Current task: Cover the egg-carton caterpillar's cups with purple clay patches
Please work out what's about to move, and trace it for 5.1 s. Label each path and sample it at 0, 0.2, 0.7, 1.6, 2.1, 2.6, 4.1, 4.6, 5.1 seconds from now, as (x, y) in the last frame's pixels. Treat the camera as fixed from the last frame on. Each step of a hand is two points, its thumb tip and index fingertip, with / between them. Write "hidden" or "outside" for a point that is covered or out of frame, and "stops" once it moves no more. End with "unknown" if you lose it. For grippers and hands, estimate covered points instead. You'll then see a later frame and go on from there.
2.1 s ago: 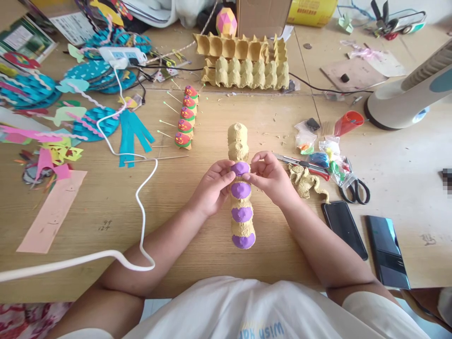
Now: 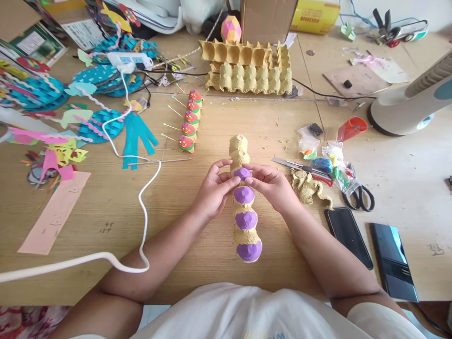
egg-carton strip with purple clay patches: (244, 196) (244, 196) (239, 194) (236, 190) (237, 191) (237, 190) (234, 189) (236, 193) (237, 194)
thin blue sculpting tool: hidden hidden hidden hidden hidden (374, 112) (261, 167) (256, 176) (256, 175)
left hand: (241, 177)/(230, 163) (241, 178)/(231, 163) (236, 174)/(229, 161) (232, 169)/(229, 163) (232, 170)/(229, 164) (231, 169)/(229, 163) (229, 168)/(227, 160) (231, 169)/(230, 162) (232, 172)/(231, 163)
right hand: (245, 181)/(241, 166) (243, 184)/(241, 167) (247, 179)/(240, 163) (365, 174)/(362, 172) (363, 155)/(361, 150) (374, 121)/(368, 122) (262, 168)/(263, 170) (245, 176)/(256, 181) (245, 173)/(255, 178)

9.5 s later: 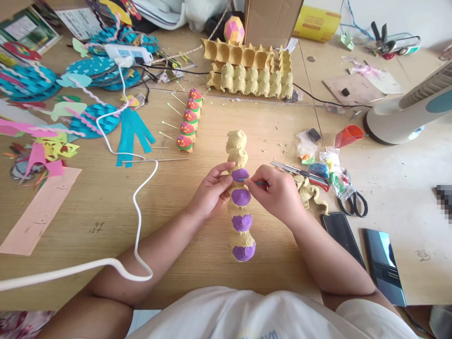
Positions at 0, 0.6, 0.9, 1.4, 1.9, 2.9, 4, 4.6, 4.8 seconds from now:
egg-carton strip with purple clay patches: (241, 196) (238, 196) (238, 196) (239, 196) (237, 195) (235, 194) (229, 195) (234, 195) (236, 196)
thin blue sculpting tool: (253, 182) (253, 182) (253, 182) (253, 183) (260, 176) (262, 163) (259, 172) (254, 176) (257, 176)
left hand: (234, 177)/(233, 165) (231, 174)/(229, 159) (231, 175)/(230, 158) (232, 175)/(230, 162) (230, 172)/(226, 159) (228, 171)/(225, 158) (226, 171)/(225, 158) (229, 175)/(225, 168) (231, 175)/(227, 167)
right hand: (248, 181)/(256, 188) (245, 182)/(254, 187) (245, 182)/(254, 188) (245, 183)/(254, 189) (250, 175)/(256, 180) (258, 170)/(254, 164) (247, 174)/(249, 175) (249, 173)/(251, 177) (251, 175)/(253, 178)

